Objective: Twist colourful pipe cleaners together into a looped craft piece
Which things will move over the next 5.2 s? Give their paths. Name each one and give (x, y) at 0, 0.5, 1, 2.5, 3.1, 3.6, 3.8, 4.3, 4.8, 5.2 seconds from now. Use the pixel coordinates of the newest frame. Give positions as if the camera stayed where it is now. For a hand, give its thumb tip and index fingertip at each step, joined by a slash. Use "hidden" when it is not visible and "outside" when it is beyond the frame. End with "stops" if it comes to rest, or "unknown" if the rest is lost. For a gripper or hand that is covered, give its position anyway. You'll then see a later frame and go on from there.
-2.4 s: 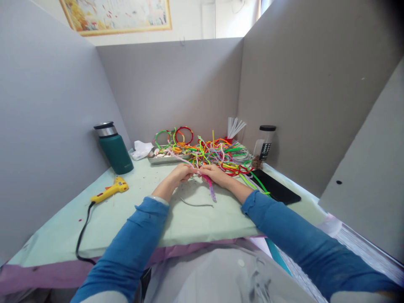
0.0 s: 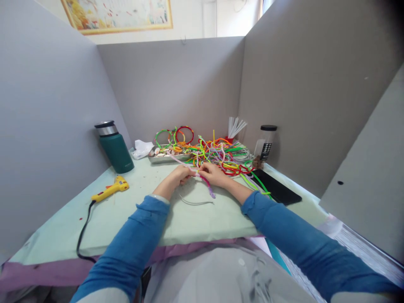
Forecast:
headband loop wrapped with pink and purple pipe cleaners: (198, 176) (198, 176) (198, 176) (199, 174) (200, 170) (200, 170) (200, 170) (199, 170) (199, 165) (186, 157)
left hand: (196, 174)/(191, 175) (197, 174)/(192, 175) (198, 174)/(191, 176) (197, 166)/(195, 171) (196, 168)/(199, 165) (197, 168)/(199, 166) (197, 168)/(200, 167) (198, 167)/(199, 168) (194, 161)/(195, 160) (181, 152)/(182, 151)
right hand: (200, 173)/(201, 174) (204, 169)/(200, 171) (209, 167)/(205, 166) (198, 170)/(204, 177) (201, 167)/(203, 173) (201, 167)/(204, 173) (201, 167)/(205, 173) (201, 166)/(204, 172) (206, 158)/(197, 171) (197, 168)/(191, 172)

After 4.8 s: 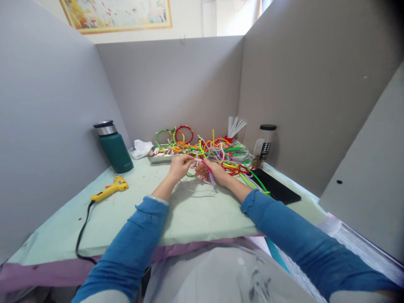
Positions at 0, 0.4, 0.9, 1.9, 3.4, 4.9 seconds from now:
headband loop wrapped with pink and purple pipe cleaners: (198, 165) (186, 157) (181, 155) (199, 175) (199, 173) (198, 170)
left hand: (193, 160)/(195, 160) (180, 151)/(181, 151) (174, 150)/(175, 149) unknown
right hand: (205, 158)/(197, 171) (196, 168)/(190, 172) (193, 181)/(193, 179) (199, 171)/(199, 171) stops

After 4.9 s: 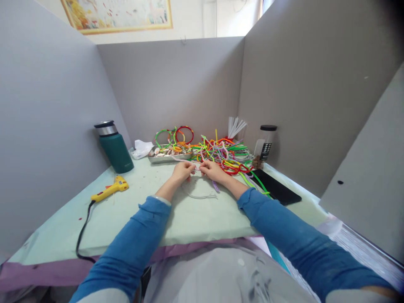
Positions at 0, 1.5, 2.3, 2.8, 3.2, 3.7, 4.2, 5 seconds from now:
right hand: (200, 169)/(201, 171) (201, 166)/(202, 168) (200, 166)/(202, 169) (203, 159)/(201, 166) (200, 166)/(203, 170) stops

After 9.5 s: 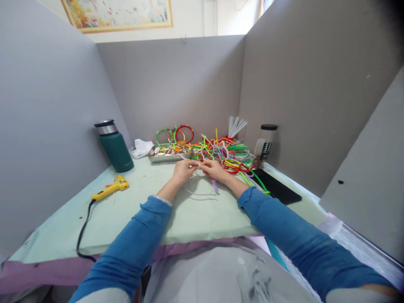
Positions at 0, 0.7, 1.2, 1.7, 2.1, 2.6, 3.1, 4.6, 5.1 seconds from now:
left hand: (197, 167)/(198, 166) (198, 168)/(199, 168) (198, 167)/(197, 168) (198, 167)/(197, 171) (201, 169)/(198, 176) (199, 174)/(200, 174) (198, 171)/(198, 173) (197, 168)/(199, 172) (197, 166)/(194, 169)

